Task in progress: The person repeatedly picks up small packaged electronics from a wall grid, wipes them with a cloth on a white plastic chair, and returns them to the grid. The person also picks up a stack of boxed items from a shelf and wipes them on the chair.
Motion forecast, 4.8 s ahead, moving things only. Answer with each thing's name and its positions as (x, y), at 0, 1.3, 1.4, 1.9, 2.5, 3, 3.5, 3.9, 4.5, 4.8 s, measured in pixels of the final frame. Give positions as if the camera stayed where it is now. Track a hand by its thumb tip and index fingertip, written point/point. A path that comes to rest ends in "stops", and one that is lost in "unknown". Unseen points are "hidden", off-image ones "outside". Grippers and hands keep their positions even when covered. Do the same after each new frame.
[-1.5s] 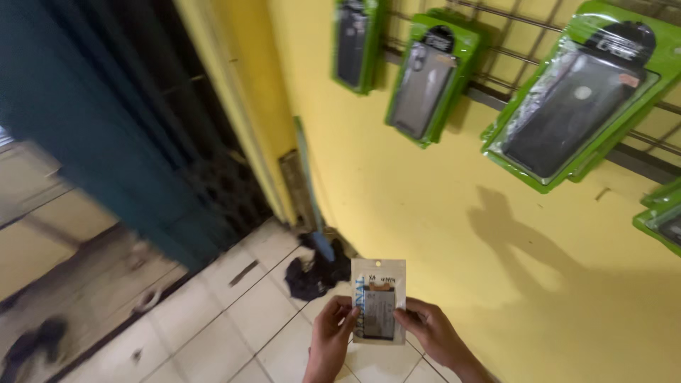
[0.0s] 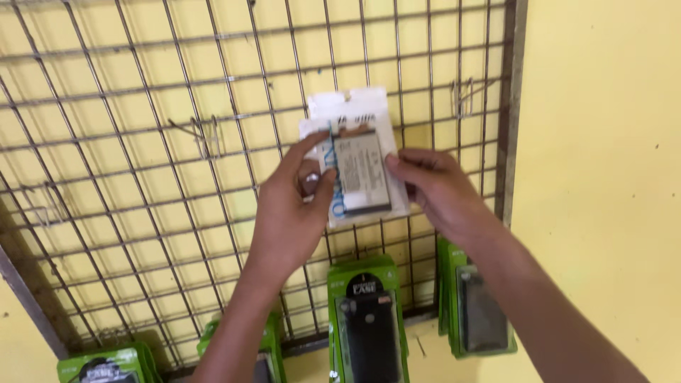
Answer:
white battery packet with grey battery (XA Ultra): (356, 160) (343, 164) (346, 168) (346, 153) (341, 157) (329, 176) hidden hidden hidden hidden
left hand: (332, 177)/(327, 134) (326, 178)/(321, 136) (328, 177)/(322, 133) (322, 164)/(317, 121) (317, 170)/(311, 132) (320, 208)/(310, 161) outside outside outside outside
right hand: (390, 163)/(377, 169) (371, 163)/(358, 166) (377, 164)/(363, 168) (381, 147)/(362, 151) (375, 150)/(361, 154) (354, 188)/(362, 206) outside outside outside outside

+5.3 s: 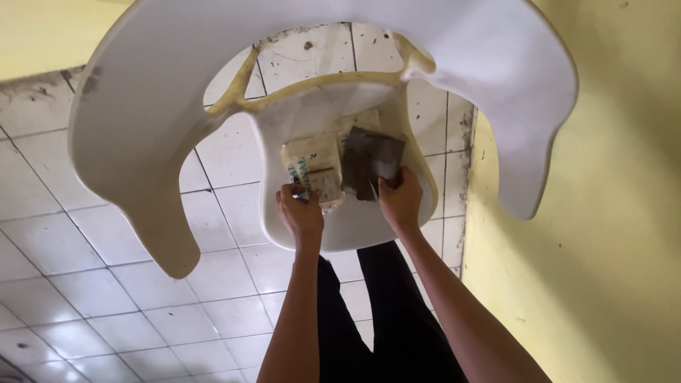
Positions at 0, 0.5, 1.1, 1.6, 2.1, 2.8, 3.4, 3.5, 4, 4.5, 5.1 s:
white battery packet with yellow-edged battery (XA): (313, 170) (299, 179) outside hidden hidden hidden outside outside (282, 344) outside outside
dark brown folded cloth: (371, 162) (410, 193) outside outside hidden outside (399, 305) (407, 270) (372, 181) stops
left hand: (318, 193)/(303, 191) (301, 201)/(288, 191) outside unknown
right hand: (381, 179)/(392, 175) (418, 219)/(418, 190) unknown

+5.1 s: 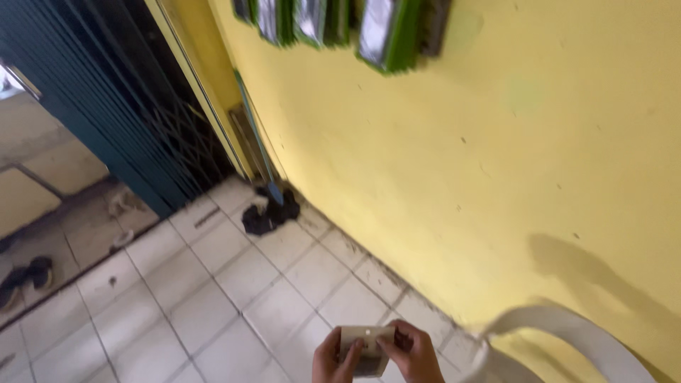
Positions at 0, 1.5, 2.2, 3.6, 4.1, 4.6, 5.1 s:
white battery packet with yellow-edged battery (XA): (365, 350) outside outside hidden hidden hidden hidden
white battery packet with black and yellow battery (Z3 Mini): outside outside outside outside outside (491, 358) (494, 359)
left hand: (358, 344)/(357, 336) outside outside (437, 368)/(439, 371) outside/(481, 377) (498, 371)/(484, 355) (497, 370)/(487, 355)
right hand: (381, 341)/(383, 341) outside outside outside outside outside outside

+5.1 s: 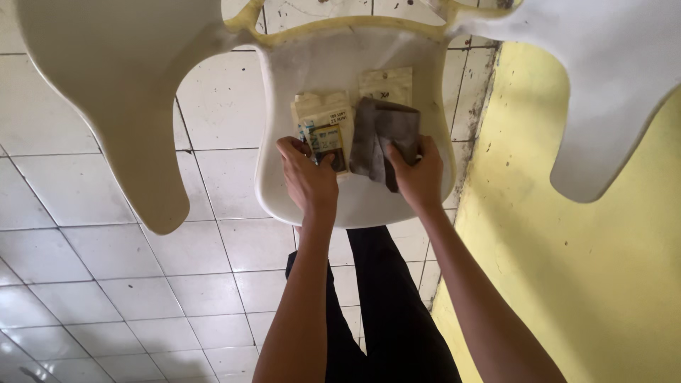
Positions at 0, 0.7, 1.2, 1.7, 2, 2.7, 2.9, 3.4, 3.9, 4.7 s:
white battery packet with black and yellow battery (Z3 Mini): (325, 136) (249, 194) outside hidden hidden hidden hidden hidden hidden hidden
dark brown folded cloth: (384, 140) (360, 300) hidden hidden hidden hidden hidden hidden hidden hidden
left hand: (331, 159)/(301, 149) outside unknown
right hand: (388, 149)/(405, 146) outside unknown

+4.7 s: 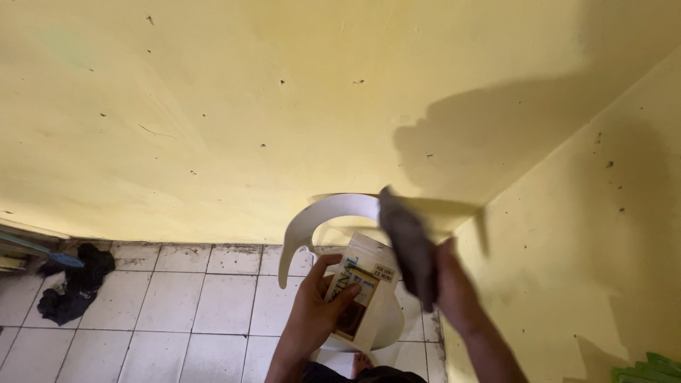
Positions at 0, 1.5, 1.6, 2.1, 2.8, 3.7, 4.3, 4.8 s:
white battery packet with black and yellow battery (Z3 Mini): (360, 293) (330, 302) (314, 274) (302, 283) (302, 302) outside outside outside
dark brown folded cloth: (409, 248) (390, 293) (383, 280) (362, 303) (360, 274) stops
left hand: (357, 289)/(350, 261) (316, 303)/(315, 265) (313, 288)/(304, 262) (295, 294)/(291, 281) (295, 307)/(295, 299) outside outside outside
right hand: (451, 230)/(397, 232) (392, 264)/(376, 266) (384, 268)/(379, 257) (371, 307)/(372, 289) (344, 285)/(345, 272) outside outside outside

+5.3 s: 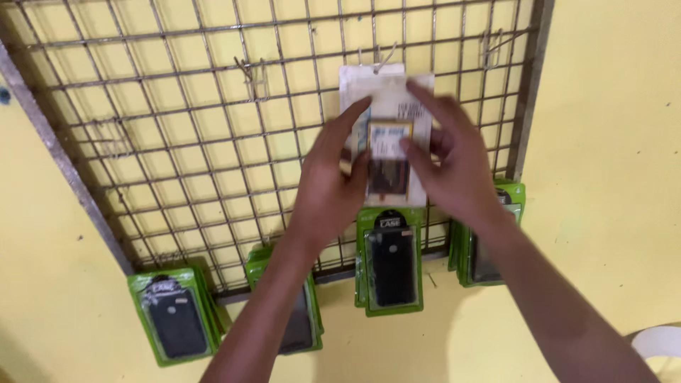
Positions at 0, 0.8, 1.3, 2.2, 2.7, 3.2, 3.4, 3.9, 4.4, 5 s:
white battery packet with black and yellow battery (Z3 Mini): (390, 140) (387, 115) (369, 99) hidden hidden hidden hidden hidden hidden hidden
left hand: (366, 157)/(361, 96) (372, 129)/(368, 81) (357, 176)/(349, 127) outside outside outside outside outside outside outside
right hand: (403, 143)/(410, 81) (398, 115)/(396, 60) (404, 168)/(403, 122) outside outside outside outside outside outside outside

